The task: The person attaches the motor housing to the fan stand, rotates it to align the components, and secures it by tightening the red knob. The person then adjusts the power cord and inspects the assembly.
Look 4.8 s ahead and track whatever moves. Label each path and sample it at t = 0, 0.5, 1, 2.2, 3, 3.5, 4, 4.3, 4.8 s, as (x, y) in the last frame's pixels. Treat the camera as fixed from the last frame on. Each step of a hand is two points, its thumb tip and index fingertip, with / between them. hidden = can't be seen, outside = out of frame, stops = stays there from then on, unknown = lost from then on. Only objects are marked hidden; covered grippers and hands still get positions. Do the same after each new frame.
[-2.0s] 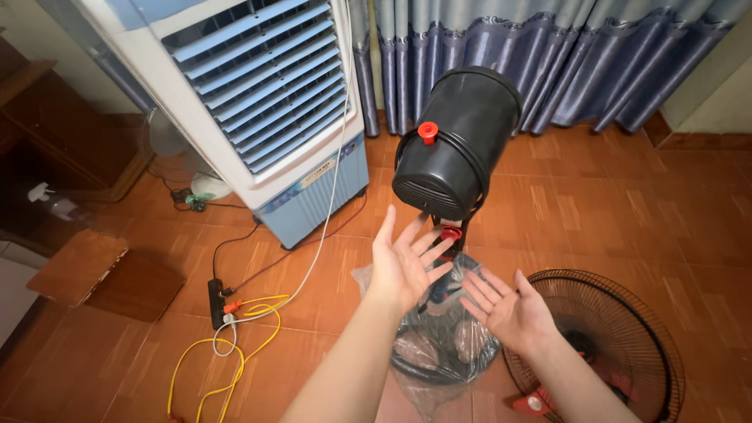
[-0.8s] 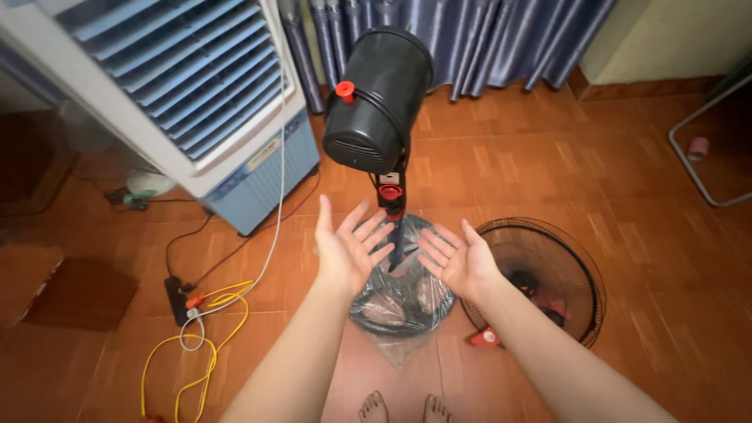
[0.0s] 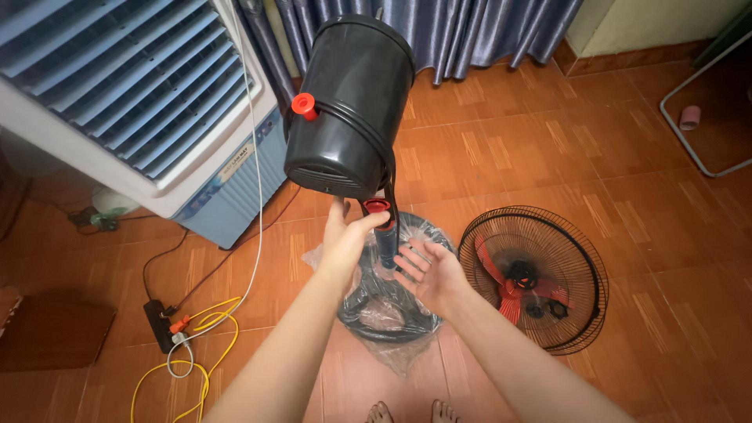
black fan motor housing: (349, 108) (337, 98) (354, 104) (367, 119) (372, 103) (370, 106) (375, 102) (367, 103) (368, 101)
left hand: (383, 214)/(346, 186) (373, 196)/(368, 191) (383, 200)/(378, 175) (357, 163)/(370, 160) (324, 180)/(362, 190) (296, 180)/(349, 189) (292, 179)/(352, 192) stops
right hand: (429, 245)/(411, 242) (400, 235)/(390, 232) (390, 233)/(384, 227) (389, 225)/(374, 225) (393, 228)/(383, 225) (413, 229)/(394, 222) (399, 224)/(385, 223) stops

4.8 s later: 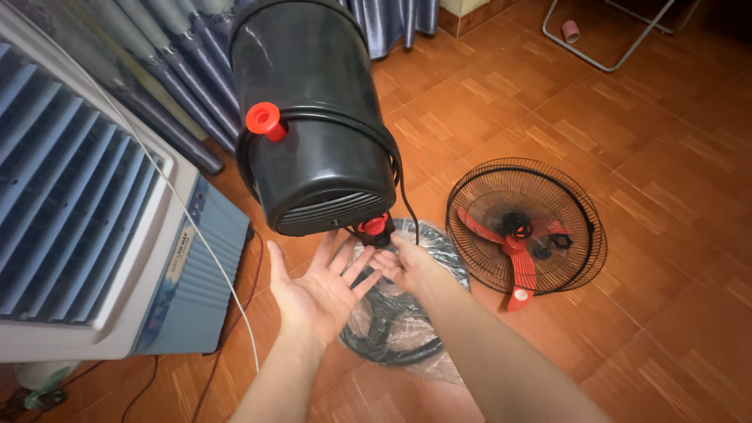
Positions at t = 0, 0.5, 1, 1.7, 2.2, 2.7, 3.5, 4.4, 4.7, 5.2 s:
black fan motor housing: (313, 120) (319, 126) (328, 131) (327, 143) (332, 153) (331, 144) (335, 154) (341, 155) (341, 155) (346, 158)
left hand: (268, 242)/(341, 229) (378, 222)/(364, 198) (367, 208)/(353, 186) (360, 213)/(346, 192) (360, 221)/(347, 199) stops
right hand: (394, 234)/(377, 239) (388, 245)/(385, 237) (382, 257)/(391, 241) (373, 260)/(382, 247) (374, 264)/(381, 249) (390, 257)/(384, 248) (394, 253)/(388, 252) (393, 254)/(386, 258) (398, 251)/(393, 259) (393, 256)/(388, 260)

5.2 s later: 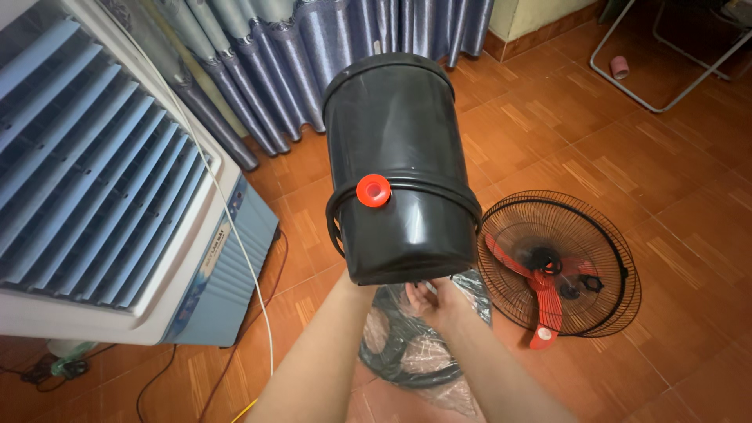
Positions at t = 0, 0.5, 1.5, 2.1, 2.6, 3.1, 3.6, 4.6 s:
black fan motor housing: (399, 170) (398, 172) (401, 172) (390, 171) (366, 183) stops
right hand: (428, 271)/(422, 273) (423, 268)/(422, 283) (426, 264)/(419, 275) (443, 289)/(430, 287) (508, 277)/(469, 280) (527, 218)/(476, 227) (507, 234)/(470, 240) (504, 248)/(464, 251)

